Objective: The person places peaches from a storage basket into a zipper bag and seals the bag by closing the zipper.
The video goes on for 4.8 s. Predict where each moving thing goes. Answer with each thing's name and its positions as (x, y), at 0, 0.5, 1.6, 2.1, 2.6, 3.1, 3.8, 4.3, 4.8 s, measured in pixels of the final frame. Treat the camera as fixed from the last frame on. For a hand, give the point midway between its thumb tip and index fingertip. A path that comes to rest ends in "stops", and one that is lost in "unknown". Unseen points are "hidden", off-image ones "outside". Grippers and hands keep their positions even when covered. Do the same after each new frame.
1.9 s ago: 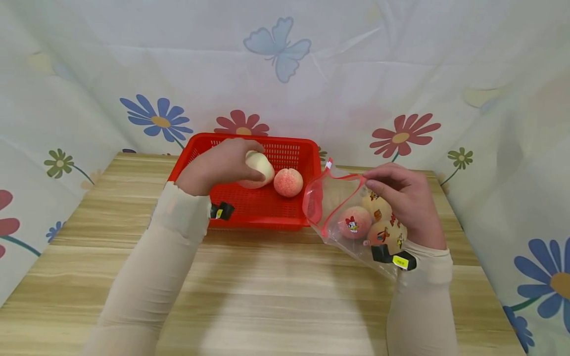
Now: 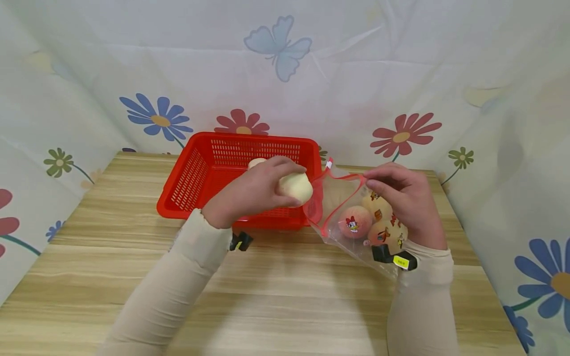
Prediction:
clear zipper bag with red seal: (358, 216) (358, 215) (360, 216) (359, 215) (360, 214) (376, 206) (394, 200) (400, 200) (377, 205)
cream and pink peach: (297, 189) (310, 195) (343, 233) (343, 233) (343, 233) (359, 230) (379, 240) (392, 230) (376, 233)
left hand: (296, 190) (309, 193) (319, 195) (311, 200) (311, 192) (336, 179) (365, 164) (353, 169) (327, 179)
right hand: (360, 181) (360, 180) (361, 180) (361, 181) (363, 180) (408, 165) (430, 168) (441, 155) (394, 167)

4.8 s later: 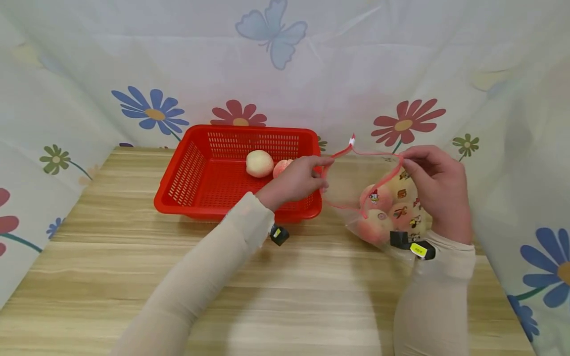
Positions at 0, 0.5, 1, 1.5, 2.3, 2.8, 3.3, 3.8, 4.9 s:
clear zipper bag with red seal: (377, 198) (365, 197) stops
cream and pink peach: (375, 227) (364, 228) stops
left hand: (326, 171) (313, 173) (312, 173) (305, 166) (298, 155) (289, 150) (278, 147) (272, 148) (264, 159)
right hand: (395, 158) (374, 159) (372, 161) stops

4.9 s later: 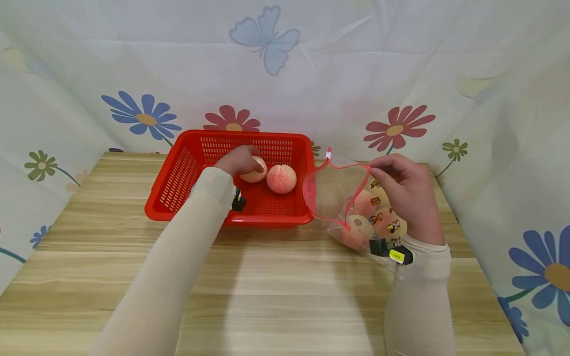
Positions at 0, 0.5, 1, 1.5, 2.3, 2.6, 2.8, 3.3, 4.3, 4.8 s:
cream and pink peach: (254, 170) (253, 170) (251, 171) (250, 169) (259, 168) (264, 168) (267, 169) (281, 175) (306, 188) (320, 193)
left hand: (258, 163) (258, 165) (256, 165) (255, 163) (264, 165) (268, 166) (271, 167) (283, 173) (305, 185) (319, 190)

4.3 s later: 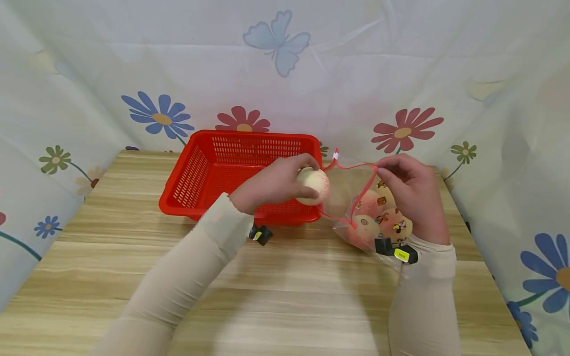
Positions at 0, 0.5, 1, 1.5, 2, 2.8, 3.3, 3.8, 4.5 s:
cream and pink peach: (313, 186) (326, 192) (337, 197) (341, 205) stops
left hand: (312, 184) (326, 188) (335, 190) (324, 177) (313, 170) (303, 158) (298, 153) (294, 156) (293, 167)

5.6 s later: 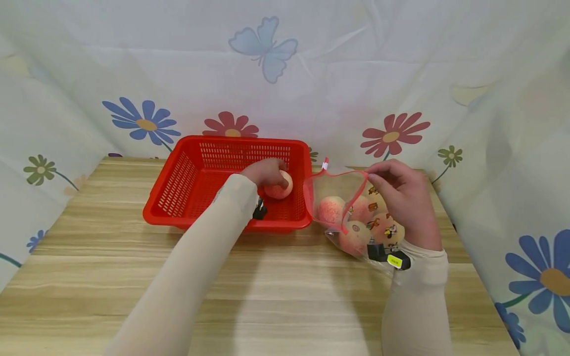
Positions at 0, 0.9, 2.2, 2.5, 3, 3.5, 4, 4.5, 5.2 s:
pink blushed peach: (279, 185) (278, 183) (288, 189) (294, 190) (306, 193) (318, 199) (329, 211) stops
left hand: (283, 180) (283, 179) (289, 186) (292, 187) (302, 186) (315, 190) (314, 176) (321, 176) (317, 168)
right hand: (360, 175) (358, 175) (358, 175) (357, 175) (358, 175) (357, 175) (357, 176) (358, 177) (335, 238)

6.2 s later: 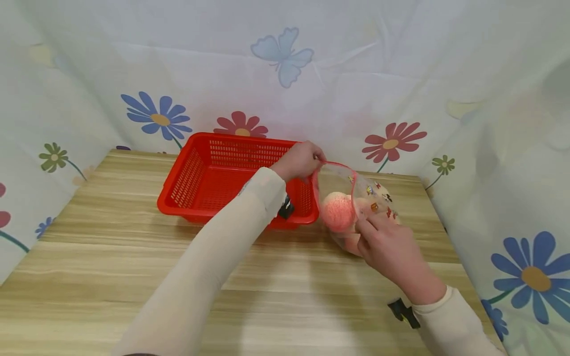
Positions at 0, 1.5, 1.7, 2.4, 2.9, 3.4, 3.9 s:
clear zipper bag with red seal: (356, 206) (390, 192) (392, 192) (387, 195) (385, 191) stops
pink blushed peach: (338, 212) (347, 187) stops
left hand: (318, 166) (330, 149) (340, 155) (341, 154) (337, 145) stops
right hand: (357, 232) (470, 169) (467, 170) (447, 172) (444, 166) (414, 149) (363, 141)

